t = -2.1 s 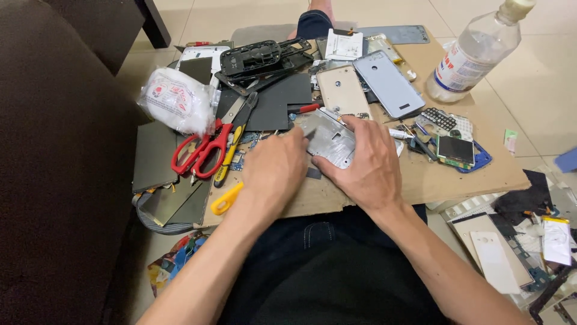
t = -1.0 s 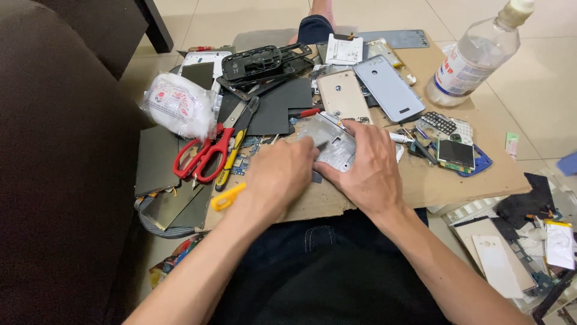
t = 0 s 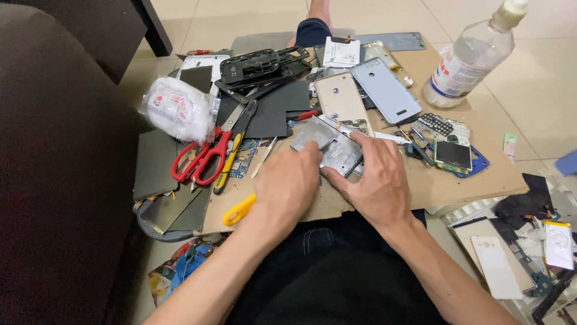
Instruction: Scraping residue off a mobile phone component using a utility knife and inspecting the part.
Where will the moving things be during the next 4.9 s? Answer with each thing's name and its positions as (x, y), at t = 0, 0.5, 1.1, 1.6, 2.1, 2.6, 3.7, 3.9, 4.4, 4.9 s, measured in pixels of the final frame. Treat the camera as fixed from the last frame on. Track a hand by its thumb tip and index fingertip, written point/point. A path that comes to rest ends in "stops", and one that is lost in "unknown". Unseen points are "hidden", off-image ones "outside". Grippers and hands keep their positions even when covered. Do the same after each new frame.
yellow utility knife: (241, 209) (241, 211) (241, 207) (244, 208) (241, 206) (241, 208) (244, 205) (242, 201) (241, 195) (240, 193)
left hand: (315, 156)/(309, 162) (316, 160)/(309, 162) (316, 157)/(308, 159) (319, 157)/(311, 161) (313, 152)/(305, 157) (316, 155)/(310, 161) (320, 153)/(311, 155) (315, 150)/(309, 155) (316, 146)/(308, 152) (311, 137)/(300, 146)

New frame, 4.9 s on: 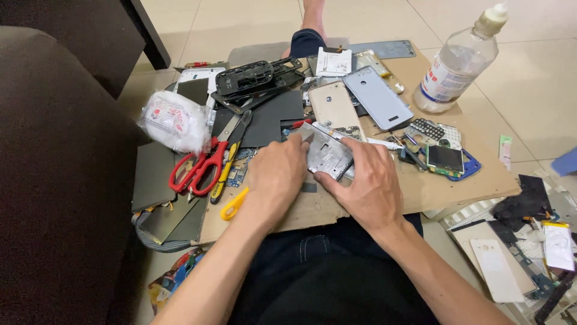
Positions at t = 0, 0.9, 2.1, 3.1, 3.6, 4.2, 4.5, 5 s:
yellow utility knife: (235, 203) (240, 199) (239, 199) (239, 195) stops
left hand: (303, 146)/(293, 154) (311, 150)/(303, 154) (309, 145)/(300, 151) (305, 141)/(297, 146) (309, 141)/(301, 146) (308, 145)/(298, 149) (309, 141)/(299, 145) (307, 138)/(296, 143)

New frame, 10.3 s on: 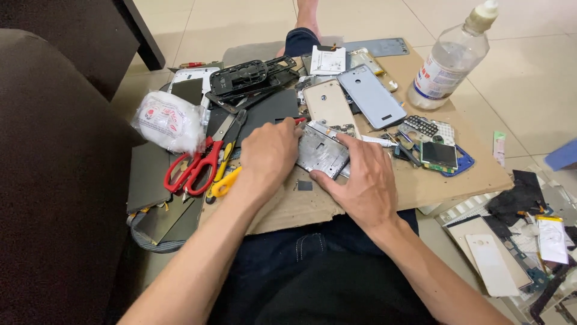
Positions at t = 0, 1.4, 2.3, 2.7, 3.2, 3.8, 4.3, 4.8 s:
left hand: (297, 131)/(288, 133) (299, 136)/(290, 138) (302, 136)/(293, 137) (302, 135)/(292, 136) (306, 139)/(297, 140) (301, 133)/(290, 135) stops

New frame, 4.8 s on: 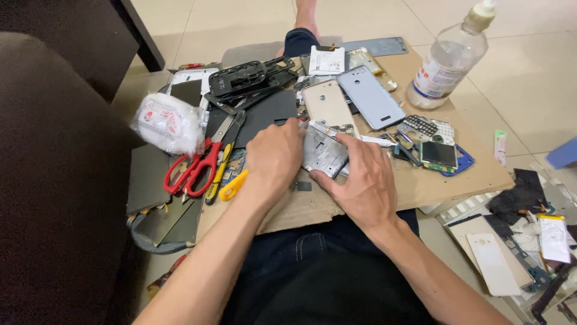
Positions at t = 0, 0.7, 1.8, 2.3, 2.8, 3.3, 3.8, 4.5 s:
yellow utility knife: (234, 184) (237, 187) (244, 192) (239, 191) (240, 191) (241, 192) (244, 193) (232, 190)
left hand: (300, 132)/(290, 135) (304, 134)/(295, 138) (314, 141)/(304, 145) (310, 142)/(300, 147) (310, 140)/(301, 145) (312, 142)/(302, 147) (315, 143)/(305, 145) (299, 138)/(290, 141)

